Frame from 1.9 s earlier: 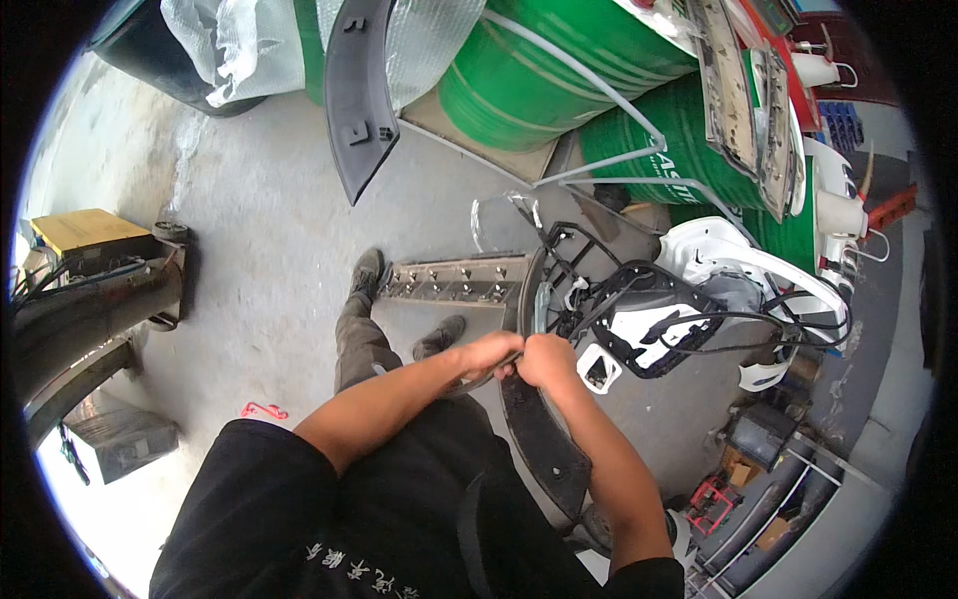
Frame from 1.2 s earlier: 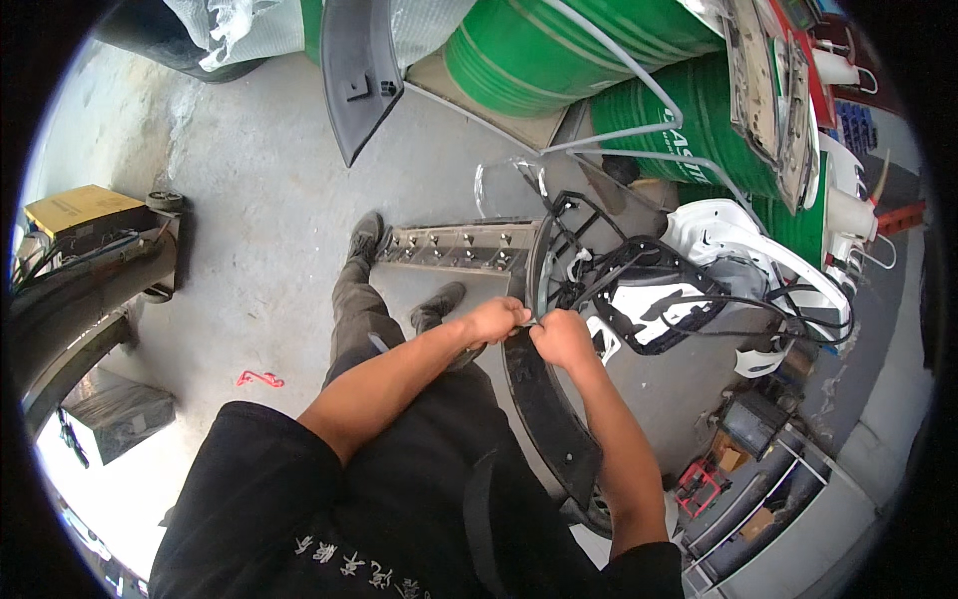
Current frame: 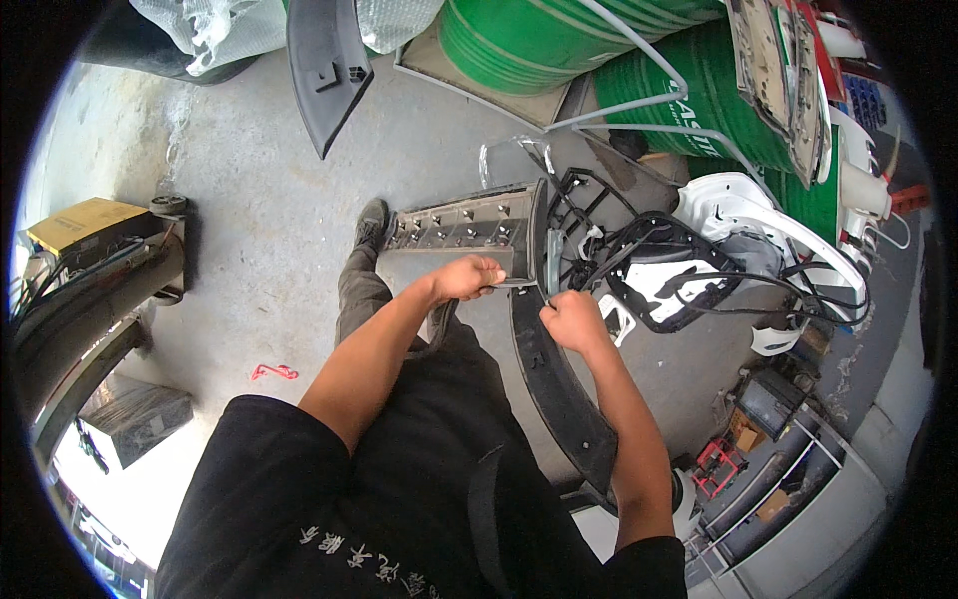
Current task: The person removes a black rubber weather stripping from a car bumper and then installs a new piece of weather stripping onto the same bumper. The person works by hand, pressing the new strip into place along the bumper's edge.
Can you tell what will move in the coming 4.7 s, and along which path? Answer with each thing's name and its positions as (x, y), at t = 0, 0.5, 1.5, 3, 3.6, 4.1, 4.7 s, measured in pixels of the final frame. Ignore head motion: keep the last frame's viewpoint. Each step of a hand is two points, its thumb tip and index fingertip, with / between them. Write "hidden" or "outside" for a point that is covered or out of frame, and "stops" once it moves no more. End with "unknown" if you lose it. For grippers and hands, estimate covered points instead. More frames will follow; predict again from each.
dusty L-shaped black plastic trim panel: (518, 235) (523, 238) (522, 235) (512, 247) (504, 291) (503, 252) (544, 288)
black rubber weather strip: (446, 311) (484, 328) (437, 284) (486, 286) (408, 277) (486, 277) (531, 279)
left hand: (506, 275)/(500, 285) (543, 281)/(540, 302) (489, 257)/(478, 275) (528, 258)/(526, 273) (480, 264)/(474, 275) (499, 240)/(505, 258) (568, 291)/(551, 281)
right hand: (545, 311)/(554, 314) (534, 318)/(547, 319) (543, 316)/(554, 321) (520, 275)/(530, 279) (521, 292)/(533, 290) (512, 289)/(525, 281) (573, 320)/(601, 267)

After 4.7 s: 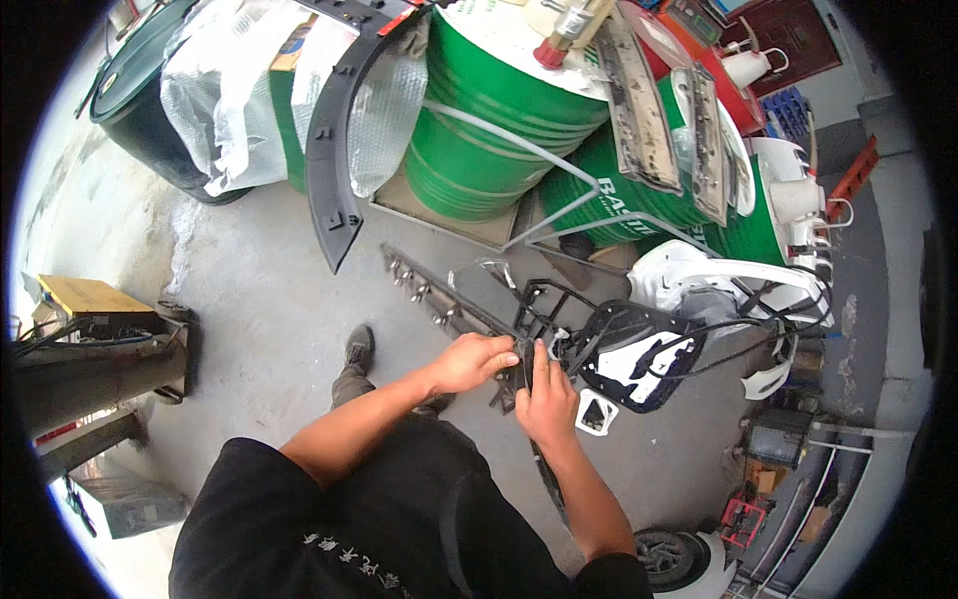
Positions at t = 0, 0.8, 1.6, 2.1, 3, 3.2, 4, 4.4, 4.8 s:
dusty L-shaped black plastic trim panel: (506, 374) (580, 390) (562, 332) (558, 305) (510, 325) stops
black rubber weather strip: (486, 359) (432, 356) (433, 327) (515, 374) (438, 454) (366, 488) (254, 571) (254, 556) (266, 567)
left hand: (515, 363)/(503, 360) (440, 352)/(431, 361) (430, 296)/(430, 308) (485, 346)/(481, 346) (346, 475)/(363, 449) (356, 497)/(359, 473) (294, 575)/(295, 557) (308, 551)/(302, 534) (307, 555)/(304, 537)
right hand: (527, 388)/(539, 341) (618, 422)/(637, 387) (589, 331)/(593, 312) (581, 299)/(586, 284) (513, 437)/(500, 420) (440, 486)/(433, 470) (311, 575)/(294, 584) (321, 547)/(308, 559) (325, 532)/(310, 537)

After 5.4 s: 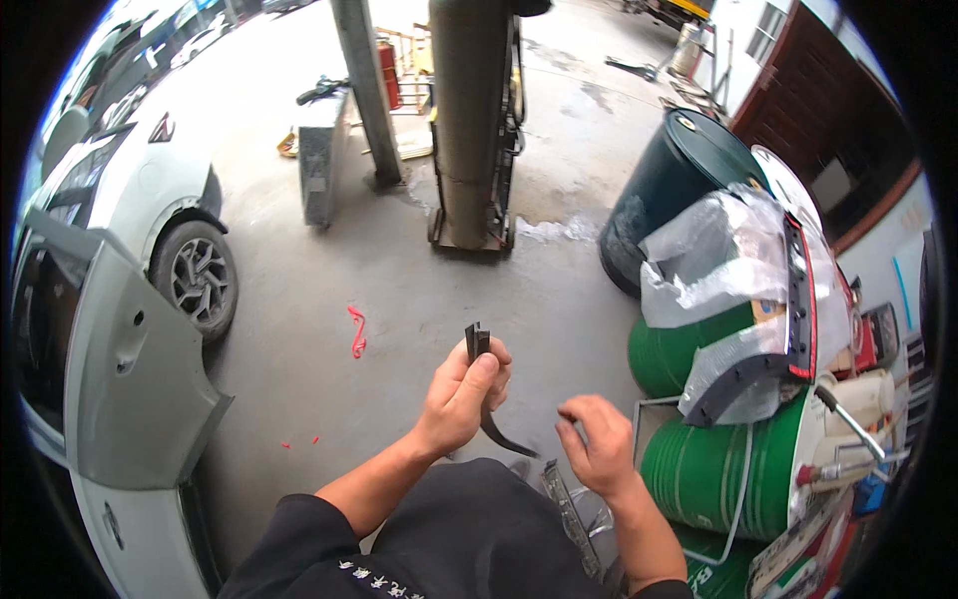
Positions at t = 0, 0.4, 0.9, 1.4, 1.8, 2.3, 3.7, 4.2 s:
black rubber weather strip: (486, 419) (508, 393) (519, 407) (512, 407) (544, 350) (642, 281) (698, 214) (697, 211)
left hand: (489, 358)/(504, 360) (517, 403)/(523, 392) (511, 414)/(497, 424) (505, 416)/(499, 410) (534, 360)/(522, 356) (635, 290)/(628, 282) (697, 209)/(689, 215) (690, 212)/(685, 210)
right hand: (558, 427)/(564, 415) (536, 398)/(541, 385) (534, 420)/(548, 414) (526, 413)/(536, 409) (555, 352)/(570, 354) (655, 288)/(663, 290) (716, 221)/(716, 222) (702, 215)/(710, 214)

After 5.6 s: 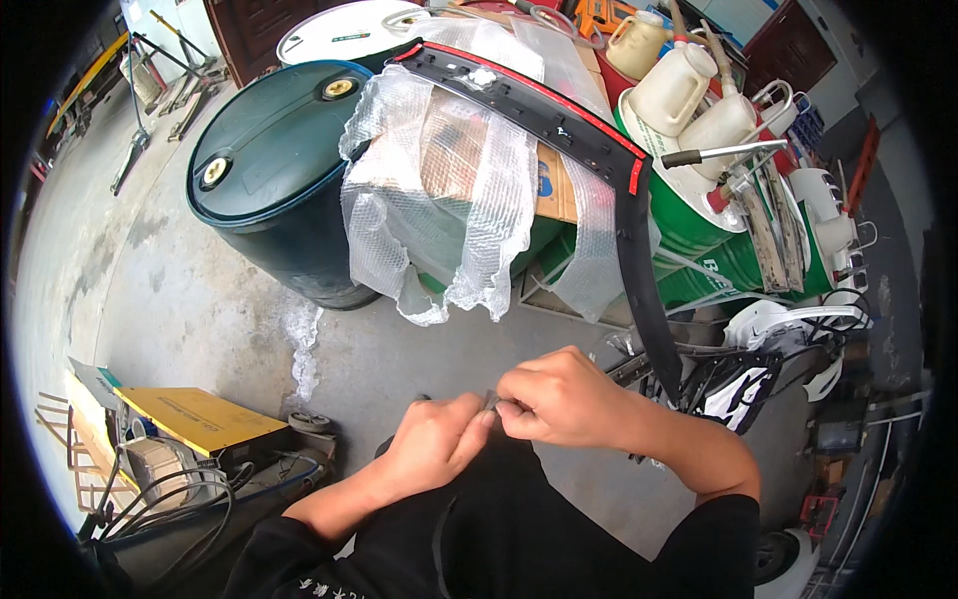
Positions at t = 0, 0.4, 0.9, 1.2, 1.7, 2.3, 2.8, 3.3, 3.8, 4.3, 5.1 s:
black rubber weather strip: (489, 403) (493, 401) (490, 399) (493, 399) (486, 396) (484, 391) (484, 393) (482, 390) (480, 386) (475, 378) (465, 366)
left hand: (489, 418)/(468, 425) (492, 415)/(476, 420) (490, 413)/(478, 407) (493, 413)/(481, 409) (488, 409)/(477, 402) (486, 406)/(474, 401) (483, 406)/(475, 399) (482, 405)/(474, 393) (480, 400)/(471, 388) (475, 392)/(465, 380) (467, 380)/(456, 376)
right hand: (512, 406)/(516, 398) (510, 402)/(510, 394) (503, 402)/(507, 396) (507, 395)/(506, 391) (499, 395)/(499, 390) (494, 396)/(499, 392) (498, 391)/(497, 386) (498, 391)/(497, 390) (494, 390)/(494, 387) (489, 384)/(487, 380) (481, 370)/(479, 361)

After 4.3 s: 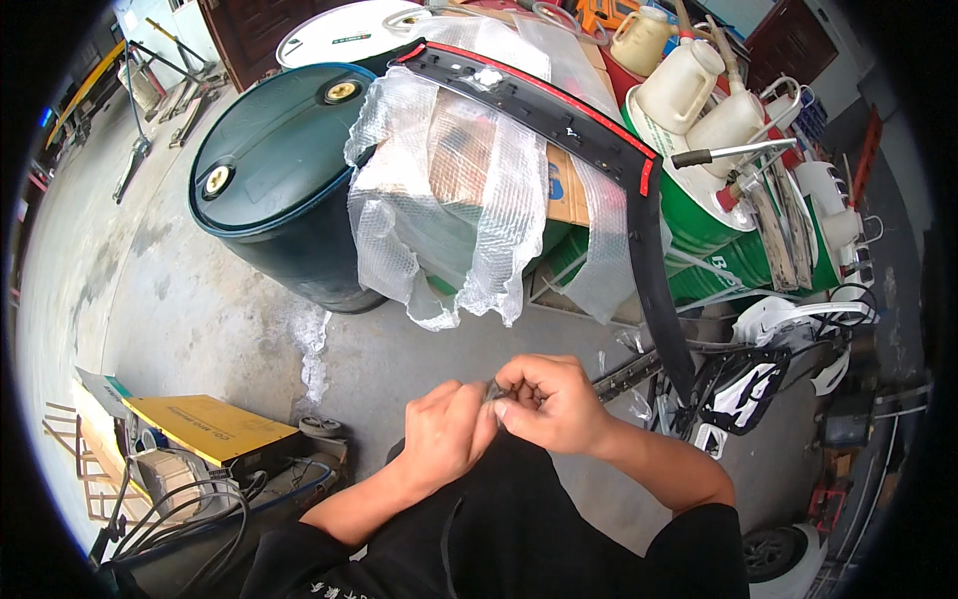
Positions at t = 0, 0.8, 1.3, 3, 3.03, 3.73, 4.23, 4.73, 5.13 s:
black rubber weather strip: (493, 392) (482, 381) (484, 378) (465, 389) (465, 388) (479, 412) (490, 399) (477, 389) (389, 314)
left hand: (492, 405)/(483, 394) (485, 394)/(474, 390) (489, 389)/(480, 380) (472, 399)/(476, 379) (471, 398)/(476, 378) (490, 420)/(484, 402) (442, 390)/(443, 374) (441, 390)/(446, 374) (273, 220)/(293, 216)
right hand: (507, 399)/(506, 395) (500, 385)/(497, 376) (509, 377)/(517, 376) (496, 386)/(502, 379) (496, 384)/(502, 378) (499, 400)/(504, 398) (530, 359)/(532, 368) (504, 375)/(505, 358) (482, 405)/(474, 384)

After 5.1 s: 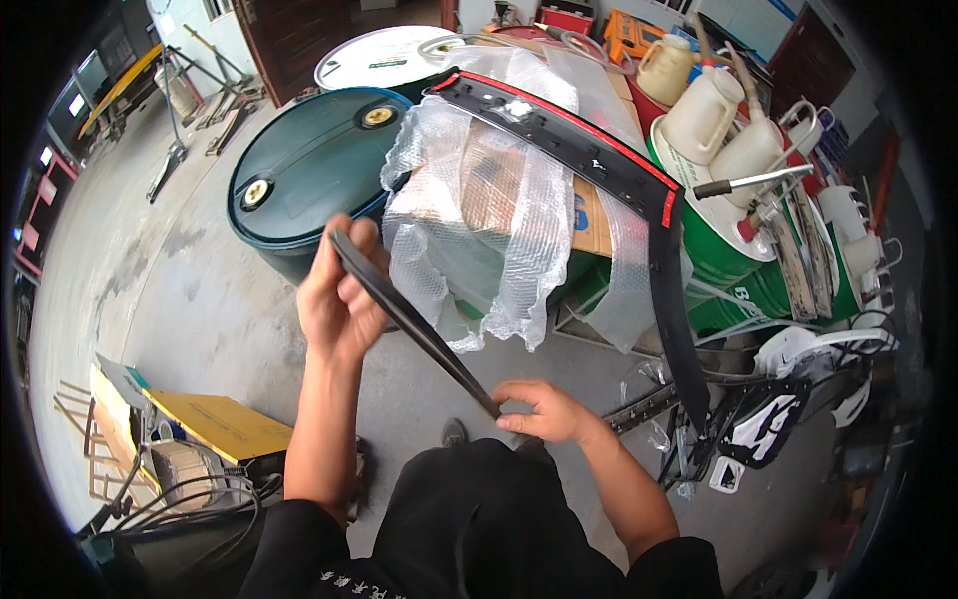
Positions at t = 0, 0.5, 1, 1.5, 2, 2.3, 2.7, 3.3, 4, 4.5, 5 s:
black rubber weather strip: (419, 329) (474, 285) (450, 344) (500, 363) (470, 375) (482, 384) (490, 377) (498, 390) (506, 412) (506, 417) (515, 426)
left hand: (320, 237)/(337, 234) (472, 310)/(493, 313) (438, 335)/(468, 339) (481, 374)/(466, 379) (502, 409)/(482, 402) (495, 401)/(489, 400) (504, 402)/(494, 413) (493, 417)/(487, 403) (495, 432)/(494, 415) stops
right hand: (500, 421)/(494, 402) (508, 372)/(519, 360) (527, 398)/(532, 372) (532, 412)/(540, 397) (523, 424)/(525, 412) (516, 431)/(522, 413) (524, 426)/(521, 415) (518, 428)/(516, 428) (519, 436)/(524, 434) (522, 441)/(526, 442) (531, 438)/(525, 443)

